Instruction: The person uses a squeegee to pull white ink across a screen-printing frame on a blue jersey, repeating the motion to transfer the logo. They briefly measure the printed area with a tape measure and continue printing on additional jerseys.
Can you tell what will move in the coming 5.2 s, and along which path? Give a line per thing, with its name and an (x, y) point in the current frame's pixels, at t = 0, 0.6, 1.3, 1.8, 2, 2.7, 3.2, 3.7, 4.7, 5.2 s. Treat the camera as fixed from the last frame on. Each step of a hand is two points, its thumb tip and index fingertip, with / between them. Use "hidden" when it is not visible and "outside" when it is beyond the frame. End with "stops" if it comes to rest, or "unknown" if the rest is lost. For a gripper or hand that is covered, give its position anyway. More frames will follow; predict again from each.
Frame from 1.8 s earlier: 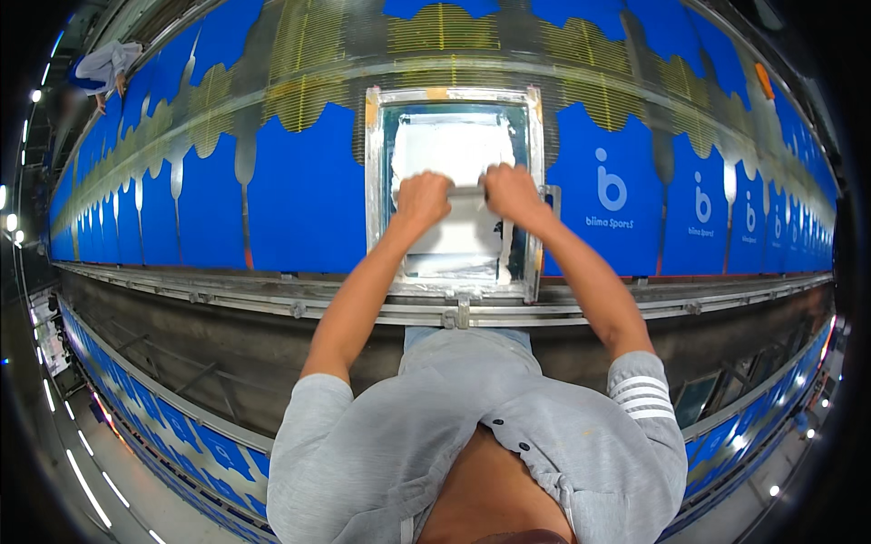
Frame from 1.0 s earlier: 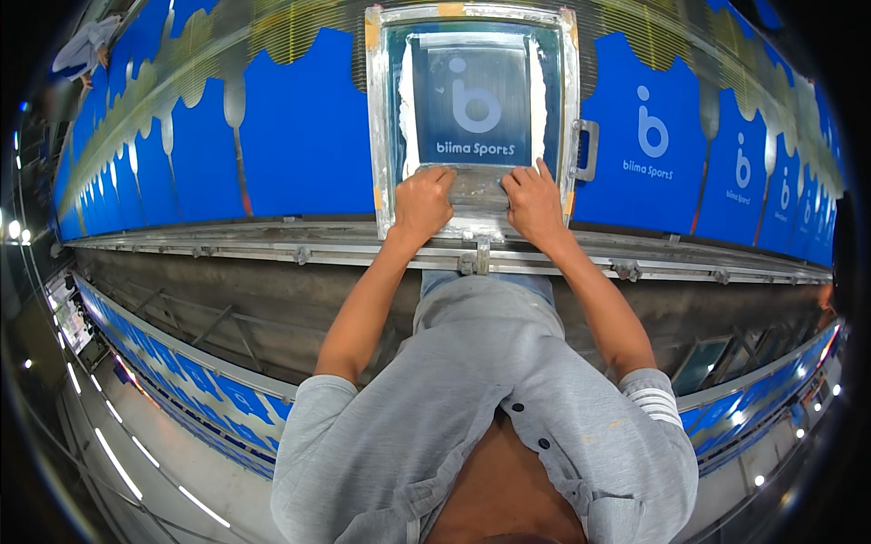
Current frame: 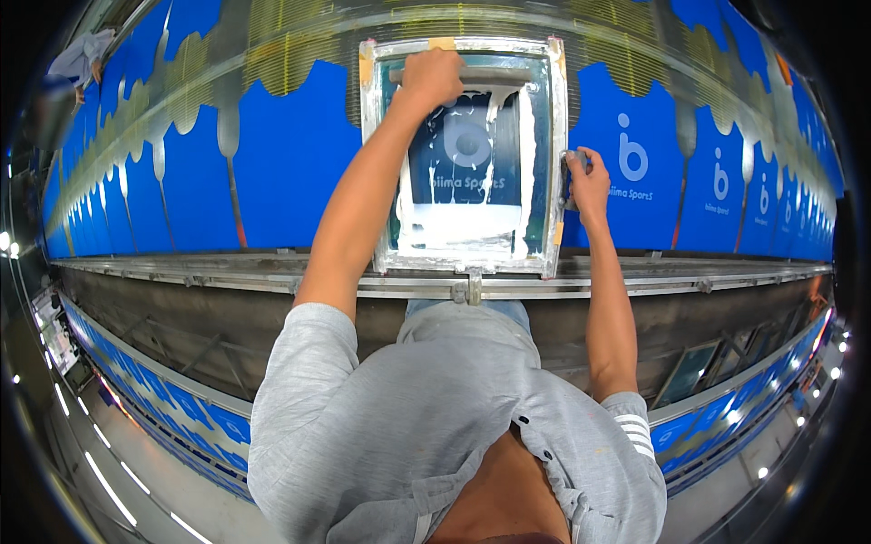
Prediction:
metal screen-printing frame: (465, 155) (457, 148) (321, 157) (303, 163) (303, 163) (303, 163) (320, 159) (314, 159) (235, 171) (229, 173)
metal squeegee: (459, 76) (447, 244) (300, 187) (311, 105) (304, 96) (307, 216) (295, 143) (301, 192) (184, 210) (211, 211)
left hand: (449, 84)/(460, 70) (428, 252)/(439, 231) (280, 194)/(288, 187) (286, 116)/(300, 101) (275, 104)/(287, 92) (289, 218)/(297, 207) (284, 149)/(293, 139) (292, 201)/(300, 181) (180, 198)/(182, 195) (210, 222)/(211, 214)
right hand: (568, 154)/(576, 152) (563, 136)/(563, 135) (406, 138)/(413, 136) (334, 103)/(336, 101) (330, 89)/(329, 89) (323, 211)/(334, 188) (400, 148)/(418, 147) (398, 136)/(410, 134) (285, 153)/(292, 152) (280, 149)/(289, 145)

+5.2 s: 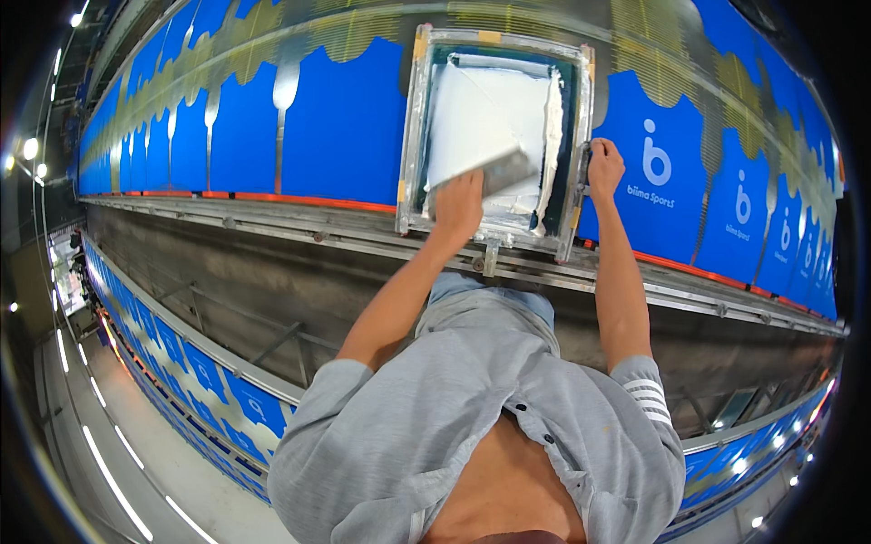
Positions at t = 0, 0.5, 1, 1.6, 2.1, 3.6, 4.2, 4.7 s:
metal screen-printing frame: (497, 139) (496, 136) (496, 136) (496, 141) (496, 141) (387, 120) (373, 122) (373, 122)
metal squeegee: (479, 178) (510, 73) (498, 159) (500, 202) (495, 65) (382, 191) (365, 196) (389, 64)
left hand: (473, 192)/(475, 182) (478, 79)/(485, 71) (467, 161)/(480, 154) (483, 209)/(485, 204) (487, 61)/(495, 57) (359, 191)/(369, 182) (352, 188)/(356, 184) (359, 72)/(369, 66)
right hand: (597, 142)/(598, 141) (542, 82)/(535, 80) (529, 166)/(525, 164) (592, 146)/(610, 137) (591, 148)/(592, 148) (464, 122)/(467, 121) (435, 103)/(450, 105) (414, 68)/(413, 64)

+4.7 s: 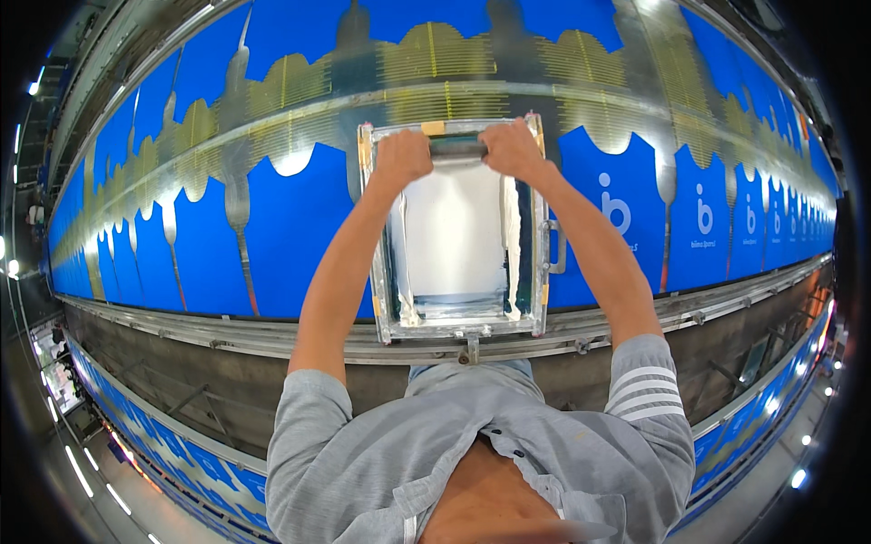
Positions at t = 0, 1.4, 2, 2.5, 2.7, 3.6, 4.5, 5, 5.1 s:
metal screen-printing frame: (456, 228) (459, 223) (464, 218) (444, 221) (440, 212) (423, 230) stops
metal squeegee: (456, 147) (448, 181) (457, 304) (430, 290) (427, 287) (427, 192) (432, 269) (419, 226) (415, 181)
left hand: (420, 158)/(427, 149) (436, 194)/(437, 186) (442, 319)/(455, 295) (410, 305)/(422, 290) (400, 302)/(411, 288) (408, 200)/(413, 193) (404, 276)/(409, 266) (409, 228)/(414, 221) (405, 184)/(409, 177)
right hand: (489, 153)/(483, 147) (541, 218)/(549, 211) (559, 207)/(559, 207) (508, 213)/(504, 213) (507, 211)/(504, 211) (450, 192)/(445, 189) (443, 284)/(449, 263) (508, 216)/(518, 213) (510, 216)/(517, 214)

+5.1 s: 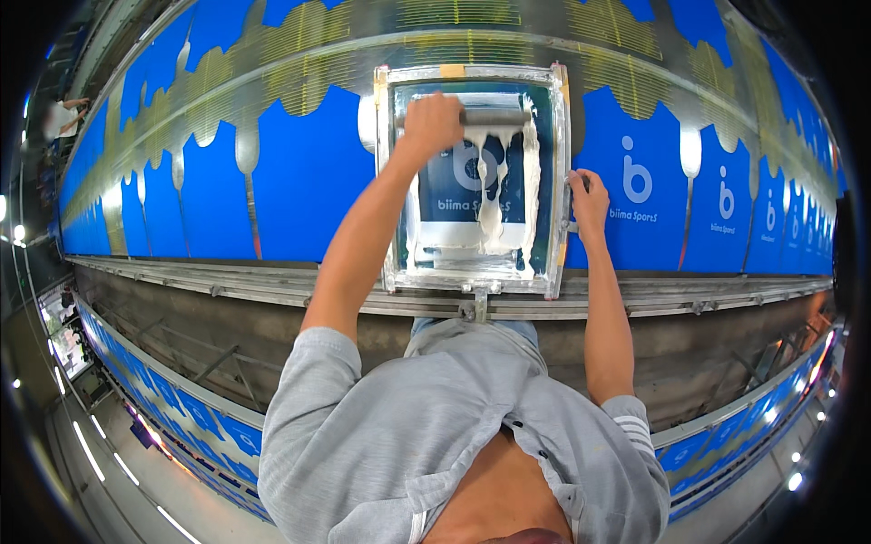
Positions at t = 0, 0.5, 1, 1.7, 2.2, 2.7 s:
metal screen-printing frame: (472, 178) (473, 175) (349, 173) (340, 170) (324, 180) (324, 180)
metal squeegee: (464, 120) (470, 244) (345, 251) (332, 249) (328, 120) (325, 183)
left hand: (451, 122)/(456, 114) (455, 254)/(468, 234) (330, 254)/(340, 241) (312, 257)/(323, 241) (303, 133)/(300, 130) (299, 189)/(311, 179)
right hand: (572, 173)/(577, 173) (577, 162)/(580, 163) (445, 156)/(447, 156) (430, 158)/(434, 161) (356, 123)/(355, 118) (353, 184)/(347, 181)

